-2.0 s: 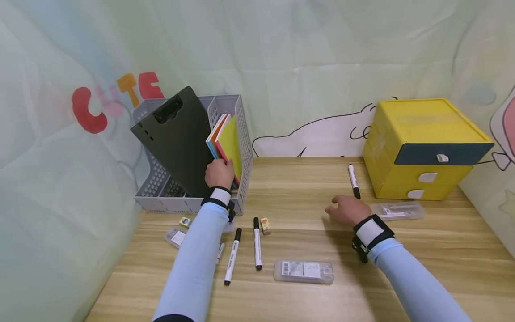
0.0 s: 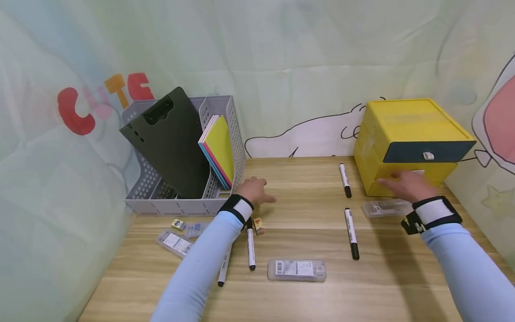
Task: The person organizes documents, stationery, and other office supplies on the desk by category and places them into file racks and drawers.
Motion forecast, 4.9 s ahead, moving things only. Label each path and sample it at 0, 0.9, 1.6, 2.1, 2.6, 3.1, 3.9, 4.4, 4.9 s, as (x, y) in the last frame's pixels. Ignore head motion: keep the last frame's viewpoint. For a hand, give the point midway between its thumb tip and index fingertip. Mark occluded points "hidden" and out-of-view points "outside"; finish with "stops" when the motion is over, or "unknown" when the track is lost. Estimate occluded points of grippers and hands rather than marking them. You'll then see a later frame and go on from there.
dark blue drawer: (429, 151) (432, 153) (440, 164) (444, 168) stops
orange-yellow eraser: (258, 226) (258, 226) (258, 226) (258, 226) (258, 226) (258, 226) (259, 225) (271, 219) (290, 212)
left hand: (261, 191) (258, 193) (258, 194) (258, 195) (257, 195) (255, 200) (248, 222) (255, 218) (274, 213)
right hand: (372, 179) (421, 171) (437, 190) (445, 198) unknown

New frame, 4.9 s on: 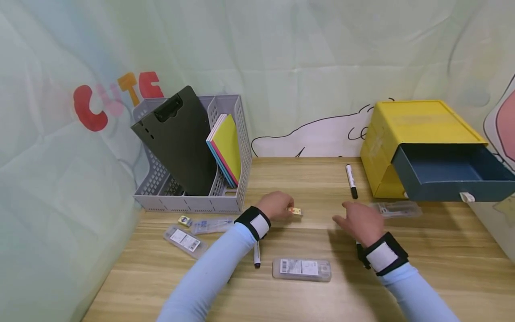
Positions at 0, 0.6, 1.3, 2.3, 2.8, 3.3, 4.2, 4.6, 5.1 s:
orange-yellow eraser: (295, 211) (315, 214) (317, 212) (417, 152) (422, 158) (421, 162) (420, 170) stops
left hand: (280, 212) (301, 216) (304, 213) (272, 201) (271, 202) (272, 202) (269, 202) (264, 199) (241, 205)
right hand: (329, 213) (308, 217) (312, 217) (411, 165) (419, 162) unknown

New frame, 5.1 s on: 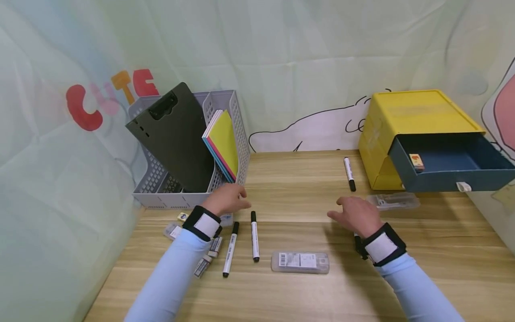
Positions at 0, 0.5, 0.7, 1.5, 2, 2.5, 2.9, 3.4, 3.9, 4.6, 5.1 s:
yellow eraser with blue picture: (183, 216) hidden hidden hidden hidden (263, 194) (297, 204) (312, 209) (322, 198) (410, 144) (434, 149)
left hand: (239, 201) (197, 208) (182, 210) (180, 211) (207, 206) (253, 197) (285, 206) (296, 209) (290, 200) (272, 195) (271, 197)
right hand: (324, 209) (323, 210) (323, 211) (324, 212) (323, 212) (321, 212) (312, 205) (304, 210) (315, 203) (403, 157) (432, 158)

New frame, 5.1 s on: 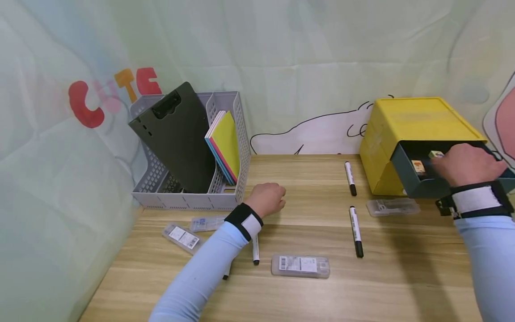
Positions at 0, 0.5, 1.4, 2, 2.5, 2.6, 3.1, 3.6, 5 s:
yellow eraser with blue picture: (436, 156) hidden hidden (428, 167) stops
left hand: (272, 200) (273, 200) (253, 187) (254, 190) (254, 199) (254, 202) (244, 210) (218, 220) (211, 236)

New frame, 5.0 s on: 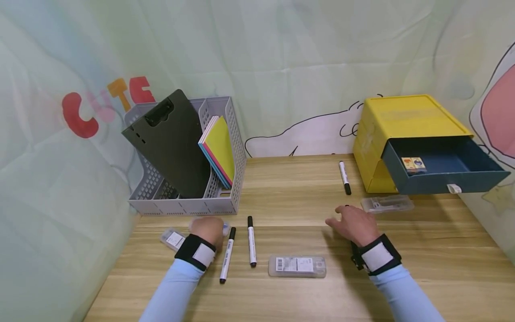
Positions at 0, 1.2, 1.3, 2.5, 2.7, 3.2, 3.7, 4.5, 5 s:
eraser in dark purple sleeve: hidden (290, 201) (295, 203) (337, 176) (355, 161) (418, 146) (432, 153) (426, 163) (428, 164)
left hand: (208, 240) (279, 199) (284, 200) (270, 199) (264, 204) (262, 207) (261, 209) (258, 206) (249, 191)
right hand: (323, 216) (309, 206) (305, 204) (327, 183) (344, 167) (411, 157) (433, 159) (418, 157) (367, 154)

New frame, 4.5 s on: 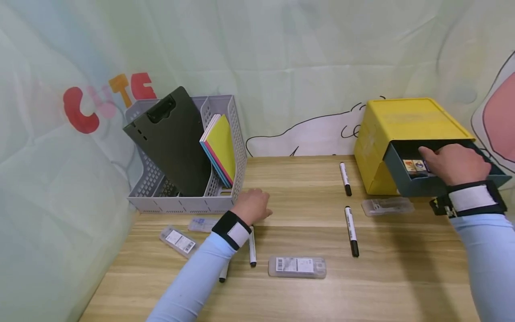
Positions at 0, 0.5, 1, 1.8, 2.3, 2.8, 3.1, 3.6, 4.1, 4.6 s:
eraser in dark purple sleeve: hidden hidden (199, 271) (199, 271) hidden hidden hidden hidden (285, 208) (305, 204)
white marker with black cap: (224, 268) (224, 268) (224, 268) (224, 268) (237, 254) (242, 254) (237, 254) (243, 255) (240, 266) (240, 266)
left hand: (259, 206) (250, 191) (233, 186) (215, 229) (206, 255) (197, 260) (205, 248) (235, 217) (275, 203) (294, 201)
right hand: (420, 160) (369, 155) (339, 180) (325, 204) (324, 204) (323, 204) (323, 205) (320, 207) (302, 203) (292, 203)

